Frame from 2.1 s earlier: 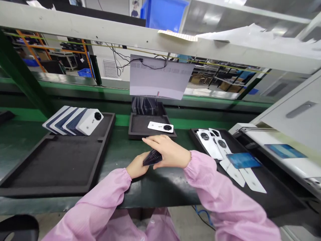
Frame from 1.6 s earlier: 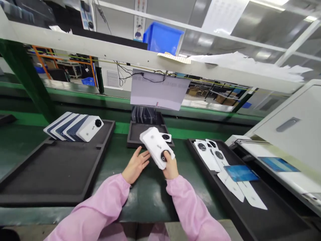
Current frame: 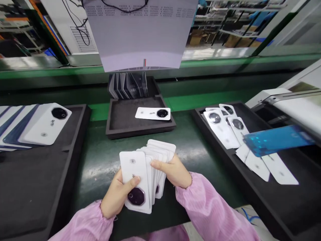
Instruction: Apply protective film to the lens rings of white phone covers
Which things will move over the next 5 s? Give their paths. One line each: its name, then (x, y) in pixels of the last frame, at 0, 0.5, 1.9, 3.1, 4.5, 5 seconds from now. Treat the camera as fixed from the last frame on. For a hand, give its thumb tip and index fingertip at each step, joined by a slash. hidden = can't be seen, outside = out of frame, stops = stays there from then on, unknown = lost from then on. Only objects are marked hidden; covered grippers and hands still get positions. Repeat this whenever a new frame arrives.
stack of white phone covers with blue inner sides: (145, 175) (143, 173) (147, 200) (126, 154) (121, 171) (125, 168)
left hand: (139, 176)/(137, 166) (136, 178)/(135, 170) (152, 214)/(139, 168) unknown
right hand: (152, 163)/(147, 148) (160, 163)/(149, 149) (140, 240)/(130, 192) (115, 165)/(127, 141) (132, 173)/(129, 157) (142, 172)/(142, 158)

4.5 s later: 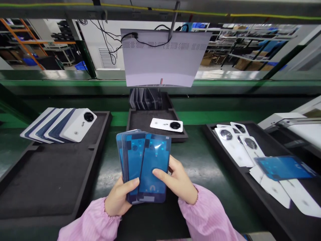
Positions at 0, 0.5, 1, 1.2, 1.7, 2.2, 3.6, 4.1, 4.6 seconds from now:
left hand: (140, 178)/(143, 159) (143, 178)/(141, 157) (141, 177)/(138, 157) (141, 177)/(140, 158) (139, 174)/(137, 156) (138, 171)/(135, 154) (136, 166)/(135, 154) stops
right hand: (153, 170)/(151, 157) (163, 170)/(161, 159) (171, 163)/(168, 154) (155, 171)/(153, 161) (160, 168)/(157, 160) (162, 166)/(159, 158) (162, 164)/(160, 158) (162, 165)/(158, 156) (162, 165)/(160, 159)

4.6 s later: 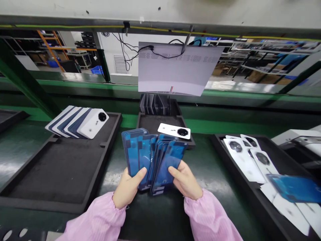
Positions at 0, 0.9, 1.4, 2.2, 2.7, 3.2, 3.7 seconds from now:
stack of white phone covers with blue inner sides: (152, 162) (155, 162) (156, 163) (158, 165) (161, 164) (140, 181) (146, 194)
white phone cover with black lens ring: hidden hidden hidden hidden hidden (143, 181) (150, 197)
left hand: (145, 166)/(145, 156) (145, 166)/(147, 158) (146, 166)/(149, 160) (160, 184)/(145, 152) (164, 189)/(142, 154) (134, 191)/(155, 180) (135, 216)/(167, 200)
right hand: (171, 167)/(168, 161) (173, 167)/(170, 160) (170, 168)/(168, 159) (156, 177)/(163, 161) (153, 172)/(158, 162) (158, 177)/(157, 166) (159, 167)/(160, 163)

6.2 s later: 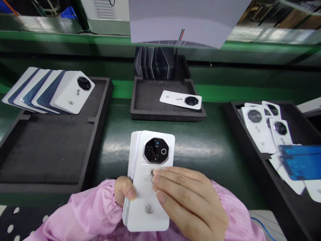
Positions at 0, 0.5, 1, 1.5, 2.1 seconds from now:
white phone cover with black lens ring: hidden hidden (152, 183) (177, 153) (166, 151)
right hand: (165, 193)/(160, 200) (171, 192)/(160, 195) (161, 180)/(163, 163) (207, 129)/(206, 122) (177, 133)/(179, 128)

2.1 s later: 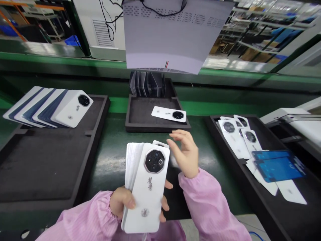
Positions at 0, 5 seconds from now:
left hand: (133, 210)/(168, 185) (134, 211)/(169, 209)
right hand: (167, 144)/(168, 139) (162, 190)/(160, 187)

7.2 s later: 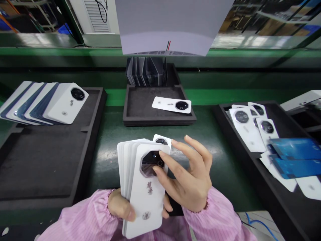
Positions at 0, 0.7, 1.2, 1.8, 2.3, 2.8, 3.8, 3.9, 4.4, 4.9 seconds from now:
left hand: (135, 223)/(167, 198) (135, 221)/(167, 199) (135, 222)/(168, 202) (131, 221)/(167, 204) (130, 217)/(169, 207) (132, 220)/(169, 206) (139, 224)/(161, 194) (141, 223)/(163, 196) unknown

